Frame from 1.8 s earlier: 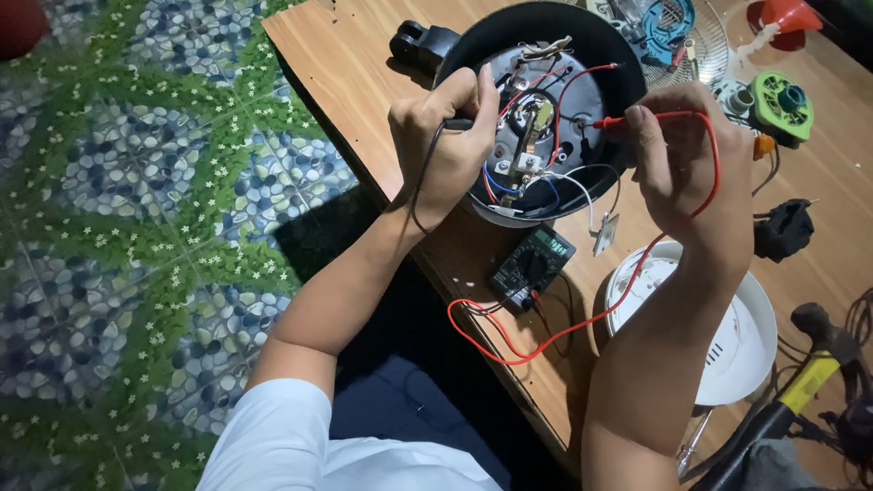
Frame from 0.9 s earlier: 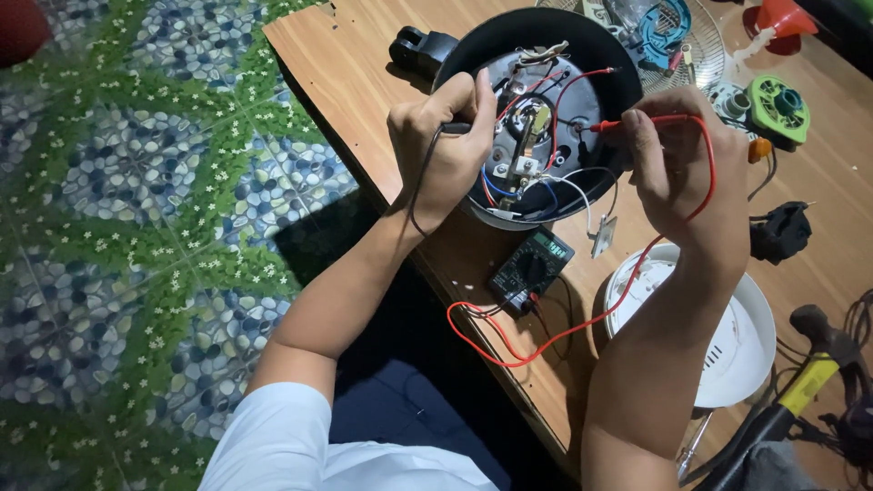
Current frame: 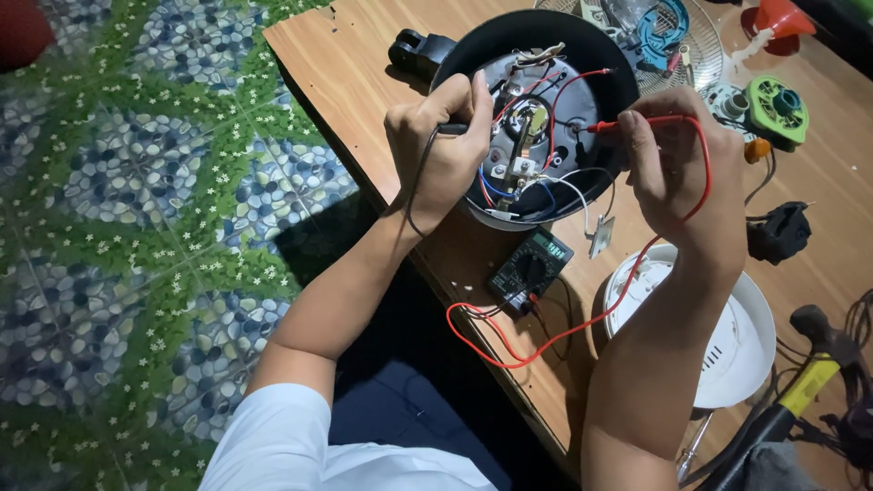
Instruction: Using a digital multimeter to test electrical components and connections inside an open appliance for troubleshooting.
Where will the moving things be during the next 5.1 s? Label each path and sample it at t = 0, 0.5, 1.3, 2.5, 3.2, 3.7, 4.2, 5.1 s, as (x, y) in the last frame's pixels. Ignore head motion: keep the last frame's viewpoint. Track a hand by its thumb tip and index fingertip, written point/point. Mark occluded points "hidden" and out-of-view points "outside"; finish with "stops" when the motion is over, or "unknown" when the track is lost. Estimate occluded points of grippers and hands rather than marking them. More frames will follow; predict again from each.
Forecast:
red multimeter probe: (610, 125) (610, 127) (611, 127) (605, 131) (607, 130) (608, 127) (534, 105) (545, 99)
black multimeter probe: (454, 128) (455, 128) (456, 128) (454, 133) (456, 132) (454, 124) (445, 136) (454, 150)
left hand: (484, 80)/(473, 129) (484, 81)/(474, 129) (484, 78)/(477, 128) (482, 82)/(474, 129) (484, 83)/(475, 129) (473, 74)/(466, 126) (467, 71)/(458, 137) (465, 88)/(460, 151)
right hand: (629, 118)/(633, 114) (627, 119)/(632, 117) (631, 115)/(635, 114) (631, 116)/(628, 116) (629, 118)/(628, 117) (623, 116)/(628, 116) (548, 102)/(551, 98) (564, 90)/(565, 91)

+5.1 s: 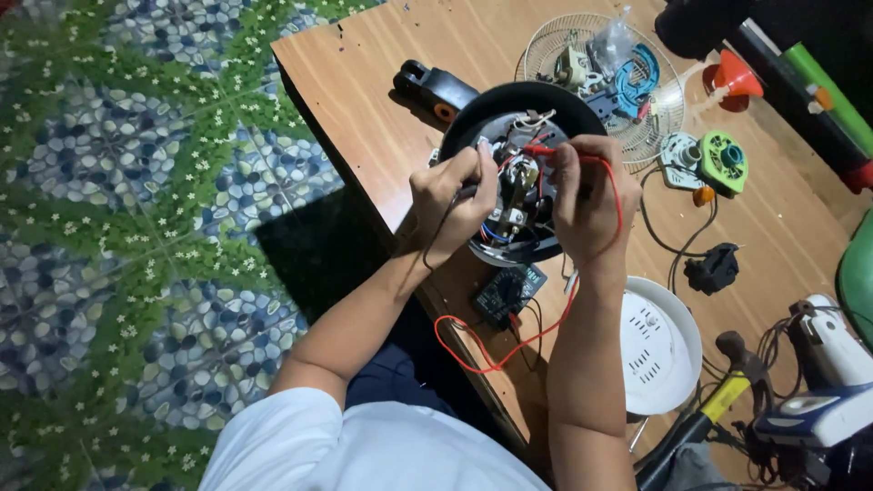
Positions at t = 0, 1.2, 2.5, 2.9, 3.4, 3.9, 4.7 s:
red multimeter probe: (547, 150) (532, 151) (575, 156) (568, 174) stops
black multimeter probe: (467, 191) (455, 193) (434, 212) (455, 148) (468, 159) stops
left hand: (482, 138)/(472, 192) (471, 139)/(460, 196) (444, 132)/(448, 205) (478, 99)/(467, 139) (508, 116)/(476, 165) (495, 119)/(466, 170) (497, 122)/(472, 173)
right hand: (565, 147)/(565, 145) (548, 150)/(547, 147) (601, 158)/(591, 157) (582, 170)/(585, 166) (592, 164)/(586, 157) stops

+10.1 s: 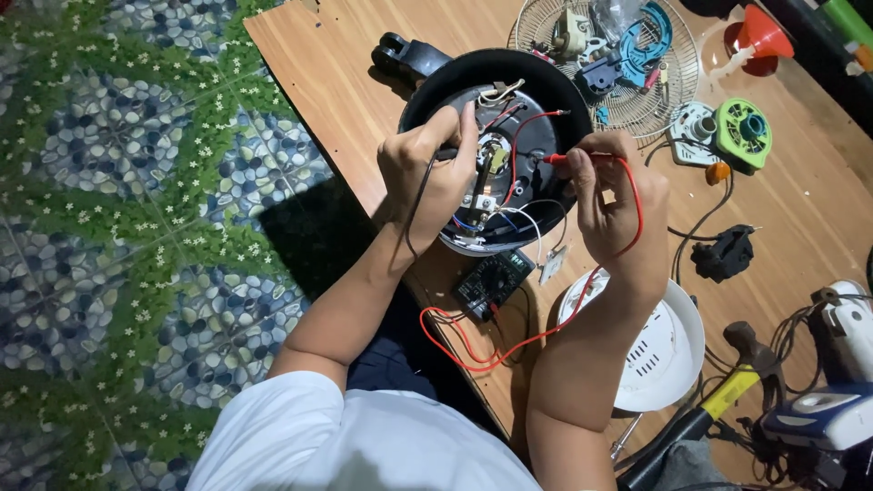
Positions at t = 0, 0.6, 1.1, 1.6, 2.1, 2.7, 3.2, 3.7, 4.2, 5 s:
red multimeter probe: (562, 158) (562, 157) (562, 157) (563, 157) (563, 157) (561, 153) (564, 151) (563, 153) (545, 181) (546, 185)
black multimeter probe: (447, 153) (445, 154) (445, 153) (445, 153) (446, 151) (445, 148) (446, 147) (447, 149) (438, 193) (437, 207)
left hand: (466, 104)/(450, 167) (464, 102)/(453, 164) (465, 103)/(454, 160) (466, 101)/(454, 161) (466, 101)/(454, 162) (466, 98)/(452, 160) (468, 98)/(453, 157) (466, 98)/(452, 162) (466, 144)/(444, 202) (464, 160)/(444, 215)
right hand: (580, 154)/(575, 144) (580, 153)/(573, 142) (583, 153)/(576, 142) (579, 154)/(574, 142) (581, 151)/(576, 139) (583, 148)/(575, 140) (582, 145)/(575, 137) (583, 146)/(575, 141) (563, 175)/(554, 167) (569, 178)/(563, 174)

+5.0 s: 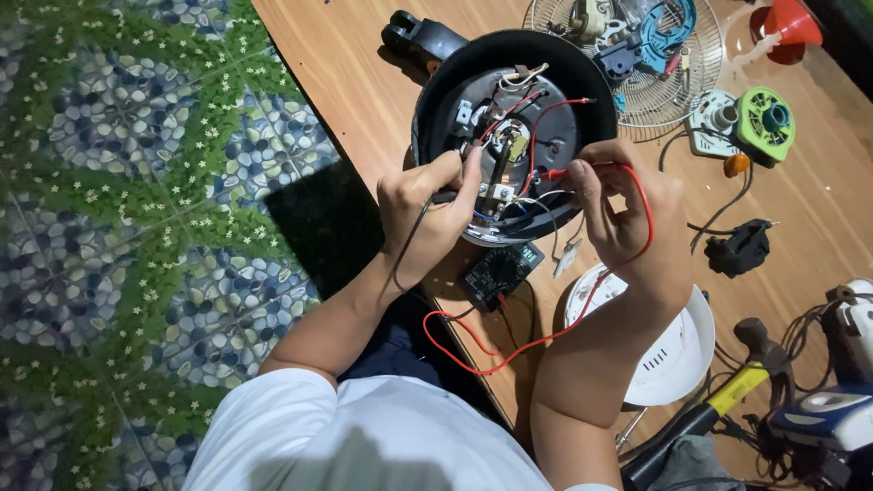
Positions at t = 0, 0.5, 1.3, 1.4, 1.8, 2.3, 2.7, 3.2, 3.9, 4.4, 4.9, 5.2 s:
red multimeter probe: (562, 173) (549, 185) (559, 184) (548, 185) (532, 185) stops
right hand: (587, 167)/(581, 162) (567, 180)/(562, 174) (591, 187)/(574, 180) (563, 181)/(557, 174) (543, 171)/(541, 163) (539, 164)/(536, 160) (545, 158)/(539, 159) (541, 159)/(539, 160) stops

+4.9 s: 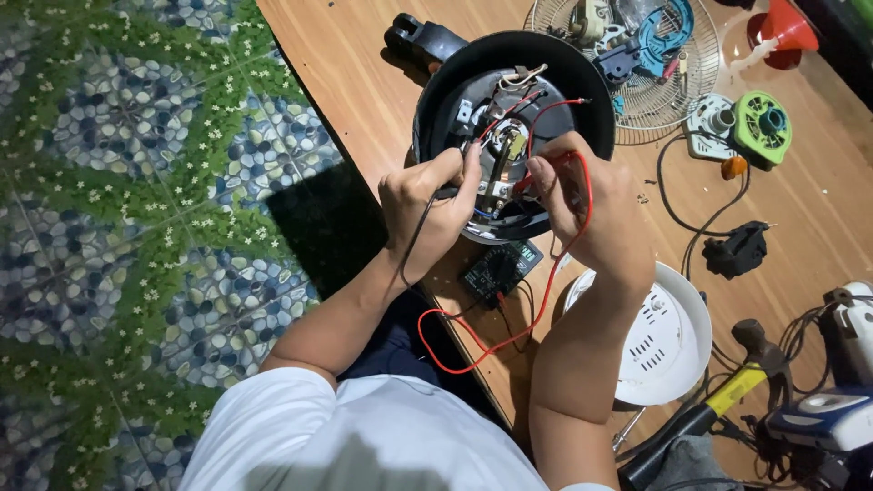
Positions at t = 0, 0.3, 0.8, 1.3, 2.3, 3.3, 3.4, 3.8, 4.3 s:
red multimeter probe: (527, 181) (526, 182) (526, 183) (526, 183) (589, 156) (581, 148) (581, 148) (577, 151) (563, 170)
black multimeter probe: (446, 192) (445, 193) (444, 193) (444, 194) (430, 179) (437, 177) stops
left hand: (472, 144)/(452, 202) (471, 144)/(451, 202) (470, 144)/(453, 201) (471, 146)/(452, 203) (457, 129)/(442, 176) (465, 129)/(443, 187) (467, 129)/(445, 188) (463, 136)/(446, 177) (462, 132)/(448, 175)
right hand: (538, 165)/(535, 161) (537, 166)/(536, 161) (536, 167)/(534, 163) (535, 167)/(535, 165) (609, 140)/(610, 140) (607, 135)/(598, 133) (610, 136)/(601, 134) (595, 136)/(599, 139) (575, 154)/(580, 157)

